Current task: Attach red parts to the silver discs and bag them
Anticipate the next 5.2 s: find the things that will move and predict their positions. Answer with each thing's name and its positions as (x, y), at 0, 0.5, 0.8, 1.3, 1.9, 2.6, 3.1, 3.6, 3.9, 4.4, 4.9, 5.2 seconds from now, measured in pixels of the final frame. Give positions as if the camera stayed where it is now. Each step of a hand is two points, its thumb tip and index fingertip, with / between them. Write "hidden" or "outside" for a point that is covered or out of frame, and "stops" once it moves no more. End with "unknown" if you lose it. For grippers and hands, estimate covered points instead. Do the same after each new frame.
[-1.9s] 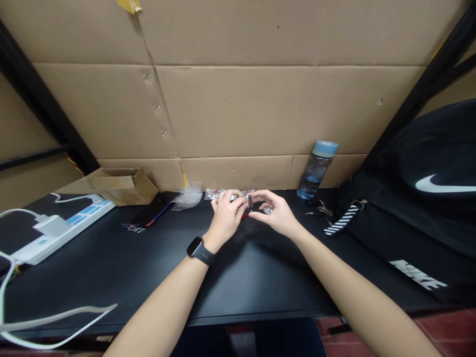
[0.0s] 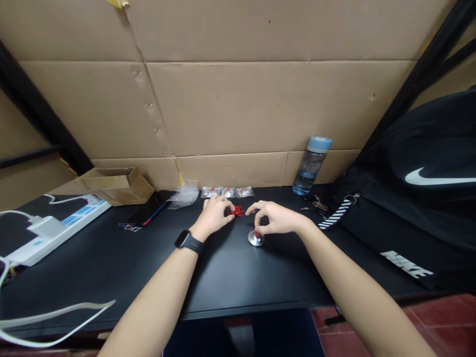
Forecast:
silver disc: hidden (266, 206) (264, 205) (265, 204) (252, 199) (245, 199) (244, 197) (242, 209) (242, 223) (235, 240) stops
small red peg: hidden hidden (235, 210) (237, 209) (241, 203) hidden hidden (246, 207) (243, 218) (237, 236) stops
left hand: (233, 215)/(234, 211) (238, 215)/(238, 214) (238, 212)/(239, 213) (237, 212)/(238, 211) (241, 203)/(243, 205) (240, 200)/(243, 200) (241, 201)/(242, 200) (246, 213)/(247, 206) (237, 221)/(239, 213) (188, 209)/(183, 209) (179, 203)/(176, 205) (205, 201)/(214, 199)
right hand: (258, 230)/(259, 232) (267, 210)/(262, 199) (267, 210)/(261, 198) (267, 207)/(263, 197) (254, 207)/(251, 194) (247, 211)/(247, 196) (249, 201)/(247, 203) (251, 203)/(250, 206) (244, 216)/(244, 220) (239, 230)/(238, 228) (246, 222)/(243, 219) (252, 214)/(249, 214)

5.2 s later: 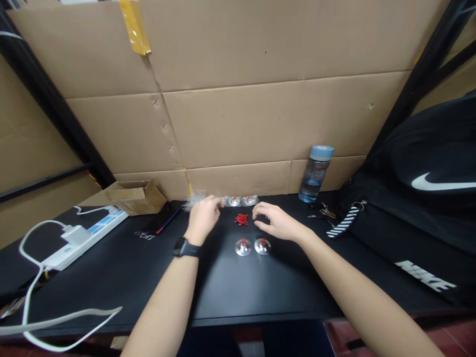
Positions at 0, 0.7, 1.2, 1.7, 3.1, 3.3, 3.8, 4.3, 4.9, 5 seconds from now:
silver disc: (263, 246) (261, 247) (254, 220) (251, 211) (255, 209) (249, 231) (253, 241) (243, 243) (234, 236) (234, 235)
silver disc: (243, 247) (245, 248) (250, 219) (248, 211) (254, 209) (248, 232) hidden hidden hidden hidden
small red peg: (263, 243) (262, 241) hidden hidden hidden (254, 229) hidden hidden hidden hidden
small red peg: (243, 243) hidden hidden (245, 211) hidden hidden hidden hidden hidden hidden
small clear plastic bag: (195, 203) hidden hidden (236, 228) (215, 233) (228, 235) (233, 239) stops
left hand: (213, 210)/(221, 208) (246, 242)/(246, 245) (244, 219)/(245, 222) (245, 210)/(247, 210) (220, 251)/(229, 240) (233, 264)/(240, 247) (239, 271)/(247, 255) (240, 272)/(248, 256) (238, 273)/(248, 259) (238, 273)/(248, 261)
right hand: (257, 222)/(254, 222) (265, 245)/(261, 243) (259, 220)/(258, 222) (253, 209)/(253, 204) (256, 220)/(252, 203) (253, 241)/(243, 223) (254, 255)/(247, 240) (252, 244)/(243, 241) (238, 240)/(238, 224) (237, 237)/(237, 223)

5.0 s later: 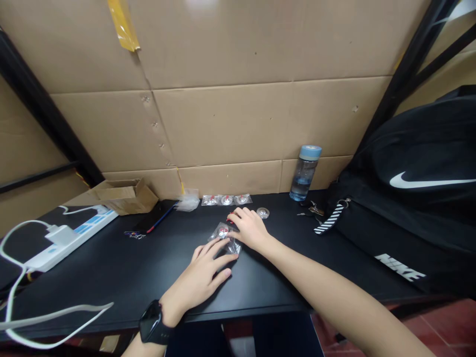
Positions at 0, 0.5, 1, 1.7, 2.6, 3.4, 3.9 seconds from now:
silver disc: (225, 233) (223, 234) hidden hidden (220, 240) (243, 239) (243, 239)
small clear plastic bag: (225, 238) (226, 245) (221, 233) (224, 245) (219, 241) (242, 239) (242, 239)
left hand: (228, 270)/(237, 258) (215, 256)/(217, 249) (210, 240)/(211, 243) (213, 248)/(219, 243) (210, 243)/(207, 231) (192, 222)/(193, 214) (234, 222)/(234, 221)
right hand: (228, 235)/(229, 221) (237, 243)/(232, 236) (232, 235)/(233, 232) (237, 246)/(227, 244) (229, 242)/(223, 231) (259, 220)/(254, 215) (263, 218)/(258, 210)

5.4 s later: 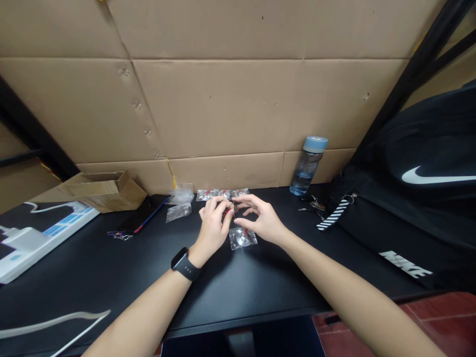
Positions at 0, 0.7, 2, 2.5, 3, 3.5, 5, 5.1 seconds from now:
silver disc: (242, 238) (242, 238) (242, 238) (242, 238) (242, 238) (242, 238) (242, 234) (245, 227)
silver disc: (235, 207) (233, 208) (234, 208) (234, 210) (236, 208) (237, 220) (220, 245) (221, 245)
small red peg: (231, 210) hidden (230, 211) (230, 214) (233, 212) (241, 217) (223, 241) (222, 242)
small clear plastic bag: (242, 238) (242, 238) (242, 238) (242, 238) (242, 238) (242, 238) (242, 235) (242, 228)
left hand: (230, 210)/(234, 210) (228, 211)/(231, 209) (230, 210)/(232, 210) (229, 211)/(232, 210) (231, 211)/(232, 211) (238, 221)/(240, 215) (225, 236)/(223, 234) (224, 228)/(221, 229)
right hand: (236, 222)/(235, 201) (235, 222)/(237, 203) (234, 223)/(240, 204) (234, 222)/(241, 207) (240, 210)/(239, 214) (244, 212)/(243, 215) (246, 242)/(236, 227) (246, 236)/(238, 222)

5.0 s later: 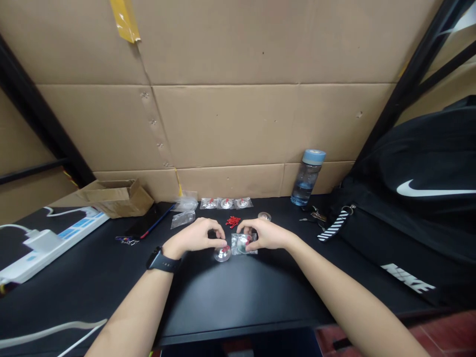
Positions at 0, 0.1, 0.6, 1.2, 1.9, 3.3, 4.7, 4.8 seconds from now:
silver disc: (244, 242) (246, 235) (240, 198) hidden hidden hidden hidden hidden
silver disc: (264, 216) (264, 216) (264, 216) (264, 216) (263, 217) (240, 219) (241, 223) (242, 223)
small clear plastic bag: (243, 243) (243, 236) (240, 199) stops
left hand: (227, 244)/(225, 242) (226, 235)/(223, 237) (192, 207)/(193, 208) (214, 219)/(220, 219) (232, 232)/(232, 231) (235, 221)/(235, 220) (237, 223)/(237, 224) (238, 224)/(238, 224)
right hand: (247, 251)/(238, 235) (248, 245)/(240, 231) (241, 202)/(240, 193) (254, 215)/(250, 205) (264, 223)/(261, 213) (240, 232)/(240, 212) (242, 223)/(239, 225) (242, 223)/(239, 226)

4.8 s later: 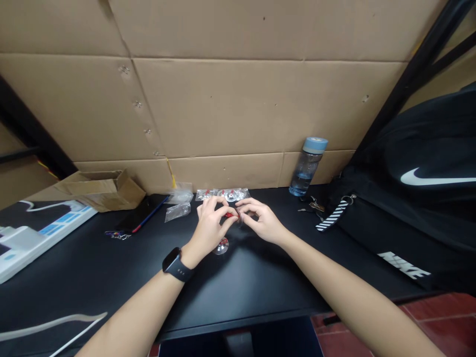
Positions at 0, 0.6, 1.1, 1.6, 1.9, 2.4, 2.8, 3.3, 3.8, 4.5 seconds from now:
silver disc: (221, 247) (221, 247) (220, 246) (214, 242) (212, 238) (236, 215) (237, 214) (241, 211) (247, 207) (254, 203)
silver disc: (239, 215) (235, 221) (248, 225) (248, 225) (249, 226) (238, 215) (239, 213) (243, 211) (248, 207) (255, 203)
small red peg: (224, 243) (223, 241) (223, 239) (214, 236) (212, 233) (233, 215) hidden hidden hidden hidden
small red peg: (231, 214) (240, 216) (250, 218) (251, 220) (252, 222) (240, 214) hidden hidden hidden hidden
small clear plastic bag: (177, 211) (177, 211) (177, 211) (177, 211) (177, 211) (177, 211) (177, 211) (177, 211) (180, 205) (241, 234)
left hand: (235, 216)/(236, 216) (239, 223)/(240, 216) (225, 244)/(223, 242) (214, 238)/(217, 243) (209, 233)/(211, 238) (233, 214)/(232, 217) (236, 215)/(235, 218) (227, 215)/(225, 210) (175, 213)/(176, 202) (244, 243)/(245, 235)
right hand: (240, 215)/(237, 218) (245, 213)/(243, 215) (254, 217)/(246, 216) (251, 223)/(249, 224) (254, 223)/(254, 225) (243, 215)/(243, 217) (240, 215)/(240, 206) (243, 213)/(238, 202) (246, 209)/(242, 199) (252, 210)/(248, 194)

